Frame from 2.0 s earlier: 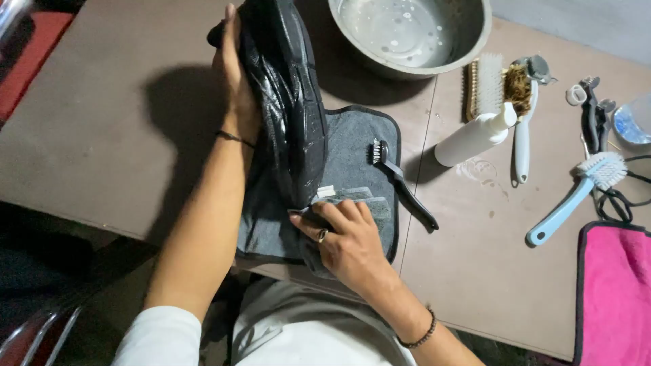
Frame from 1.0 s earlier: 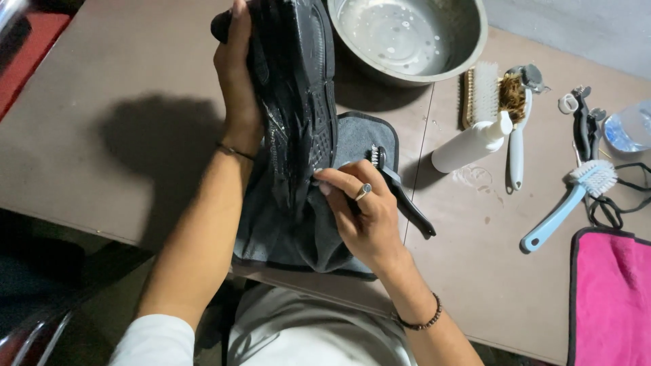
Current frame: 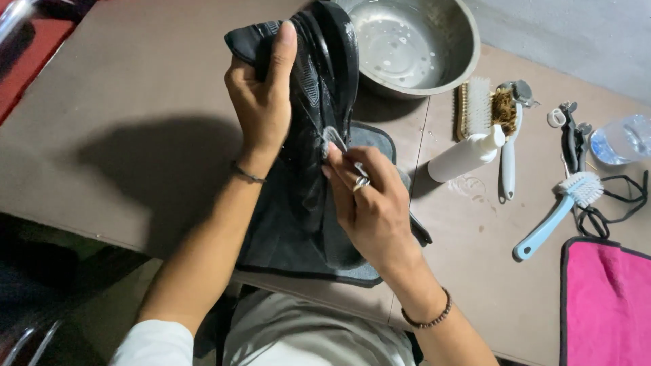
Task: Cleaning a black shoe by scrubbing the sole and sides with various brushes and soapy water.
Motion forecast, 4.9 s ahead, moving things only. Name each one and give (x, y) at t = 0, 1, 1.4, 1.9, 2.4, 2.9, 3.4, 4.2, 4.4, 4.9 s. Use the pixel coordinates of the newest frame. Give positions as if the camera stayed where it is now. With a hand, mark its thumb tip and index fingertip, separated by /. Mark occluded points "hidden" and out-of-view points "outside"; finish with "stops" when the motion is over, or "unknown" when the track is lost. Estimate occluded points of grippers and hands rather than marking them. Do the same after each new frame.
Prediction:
black shoe: (313, 112) (334, 123) (330, 135) (324, 118) (335, 139) (332, 129) (324, 125) (316, 118) (324, 119) (310, 114)
small gray cloth: (341, 219) (376, 190) (365, 156) (365, 180) (371, 139) (368, 195) (380, 137) (390, 158) (367, 187) (378, 177)
left hand: (285, 40)/(290, 56) (315, 51)/(308, 46) (321, 63)/(319, 48) (294, 39)/(292, 75) (340, 65)/(335, 58) (312, 48)/(311, 46) (305, 46)/(306, 58) (279, 34)/(292, 67) (289, 37)/(287, 84) (275, 30)/(288, 57)
right hand: (332, 163)/(333, 147) (393, 130)/(388, 102) (370, 70)/(366, 23) (376, 169)/(363, 146) (377, 108)/(375, 77) (380, 187)/(372, 171) (351, 142)/(350, 117) (350, 164)/(345, 138) (370, 159)/(361, 138) (331, 217)/(330, 190)

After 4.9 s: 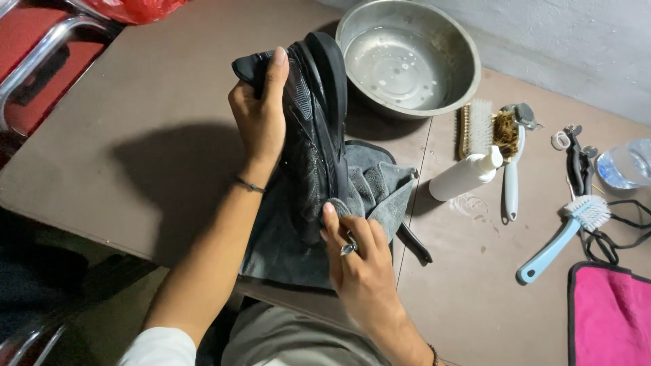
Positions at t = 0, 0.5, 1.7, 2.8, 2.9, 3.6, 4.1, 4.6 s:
black shoe: (311, 132) (308, 132) (303, 137) (293, 128) (297, 134) (306, 139) (309, 143) (309, 148)
left hand: (280, 57)/(292, 80) (278, 58)/(292, 76) (257, 61)/(264, 80) (246, 57)/(274, 58) (247, 60)/(273, 53) (265, 65)/(285, 66) (269, 66)/(295, 58) (272, 69)/(285, 71)
right hand: (328, 231)/(328, 205) (333, 194)/(328, 171) (334, 240)/(335, 218) (338, 234)/(336, 220) (354, 232)/(355, 218) (320, 242)/(297, 234) (317, 236)/(310, 233) (327, 234)/(319, 233)

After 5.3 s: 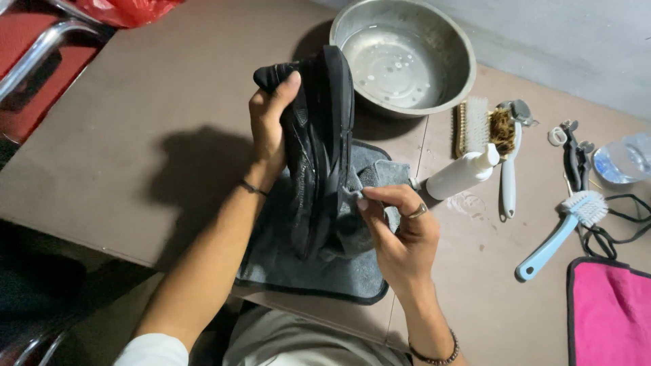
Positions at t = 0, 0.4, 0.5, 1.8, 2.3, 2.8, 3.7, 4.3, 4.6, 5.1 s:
black shoe: (319, 150) (322, 151) (326, 149) (319, 119) (298, 164) (299, 171) (334, 190) (346, 206) (351, 197) (338, 198)
small gray cloth: (368, 203) (355, 192) (363, 187) (430, 232) (503, 293) (460, 282) (356, 301) (399, 265) (358, 265) (389, 312)
left hand: (301, 72)/(299, 84) (316, 78)/(309, 89) (319, 76)/(309, 89) (325, 9)/(296, 38) (311, 129)/(274, 131) (330, 152)/(298, 141) (321, 177)/(297, 167) (334, 206)/(318, 196) (336, 205)/(325, 197) (326, 192)/(303, 183)
right hand: (362, 200)/(364, 192) (344, 165)/(345, 162) (350, 171)/(351, 171) (510, 197)/(517, 187) (567, 238)/(588, 226) (483, 289)/(485, 255) (387, 301)/(359, 285) (430, 271)/(416, 241) (387, 284)/(358, 264) (432, 299)/(407, 274)

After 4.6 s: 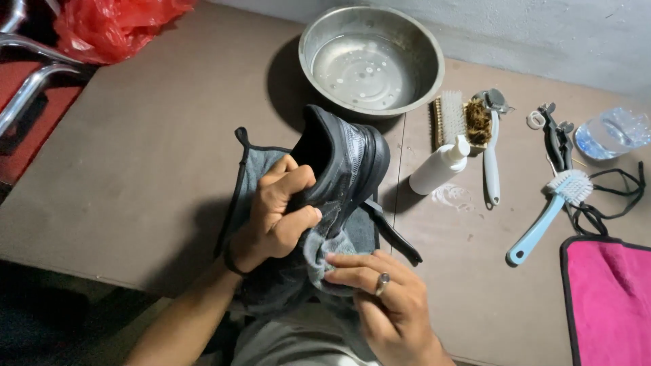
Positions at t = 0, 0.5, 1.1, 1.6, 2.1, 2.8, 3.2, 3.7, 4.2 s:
black shoe: (325, 203) (313, 206) (311, 202) (304, 205) (294, 202) (306, 178) (302, 197) (334, 179) (342, 137)
small gray cloth: (336, 269) (370, 313) (380, 250) (399, 291) (491, 271) (466, 250) (531, 250) (308, 291) (305, 288)
left hand: (313, 213)/(300, 206) (300, 201)/(277, 195) (303, 198)/(285, 190) (324, 145)/(300, 158) (314, 166)/(290, 162) (309, 179)/(297, 173) (323, 153)/(300, 174) (333, 145)/(319, 158) (317, 117)/(316, 121)
right hand: (365, 285)/(335, 268) (411, 296)/(384, 273) (411, 250)/(397, 217) (448, 291)/(422, 265) (545, 282)/(550, 255) (452, 271)/(485, 238) (524, 264)/(546, 247) (341, 307)/(322, 310) (321, 305)/(306, 302)

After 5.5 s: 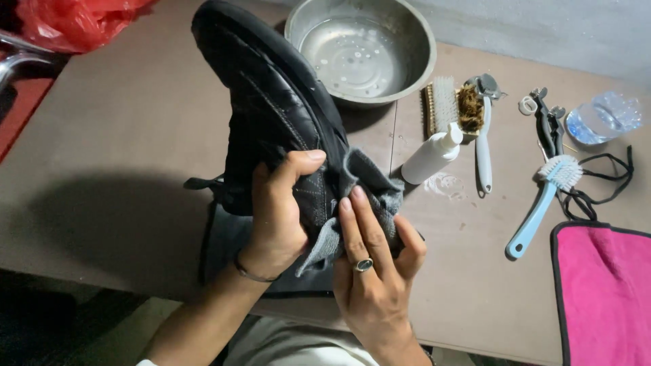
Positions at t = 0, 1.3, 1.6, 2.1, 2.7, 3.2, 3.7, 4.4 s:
black shoe: (285, 122) (324, 154) (308, 154) (311, 183) (312, 178) (316, 185) (281, 175) (287, 185)
small gray cloth: (361, 208) (460, 243) (468, 250) stops
light blue scrub brush: (544, 201) (544, 201) (544, 201) (544, 201) (558, 198) (568, 154) (536, 110) (401, 71)
left hand: (311, 154)/(302, 156) (278, 186)/(306, 157) (300, 173)/(294, 163) (307, 156)/(315, 164) (286, 141)/(271, 164) (298, 148)/(279, 156) (262, 131)/(274, 139) (271, 145)/(267, 159)
right hand: (354, 246)/(342, 208) (456, 259)/(451, 237) (486, 224)/(493, 209) (482, 158)/(497, 145) (549, 208)/(558, 196) (553, 154)/(550, 150) (525, 130)/(521, 111) (415, 69)/(427, 71)

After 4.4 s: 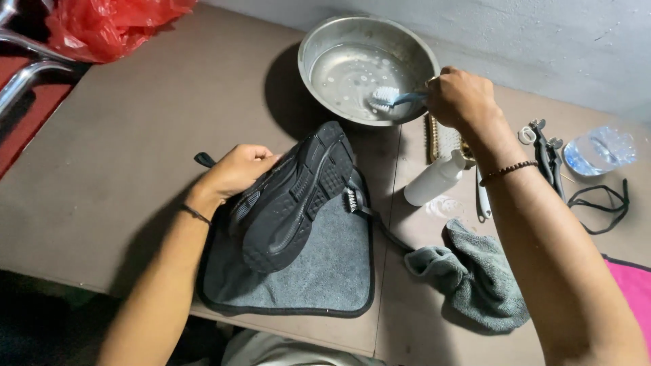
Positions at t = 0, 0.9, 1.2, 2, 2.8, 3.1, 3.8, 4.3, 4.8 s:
light blue scrub brush: (415, 98) (406, 69) (442, 14) (430, 48) (456, 71) (501, 127) (506, 140) (524, 159) (525, 172)
left hand: (283, 159)/(277, 172) (298, 141)/(269, 156) (299, 142)/(271, 158) (298, 143)/(268, 160) (299, 144)/(271, 162) (299, 144)/(278, 163) (296, 148)/(291, 170) stops
right hand: (424, 94)/(435, 96) (423, 60)/(438, 76) (456, 20)/(464, 10) (443, 64)/(442, 59) (481, 88)/(478, 76) (511, 145)/(513, 144) (514, 161)/(517, 154) (531, 176)/(529, 172) (464, 160)/(462, 146)

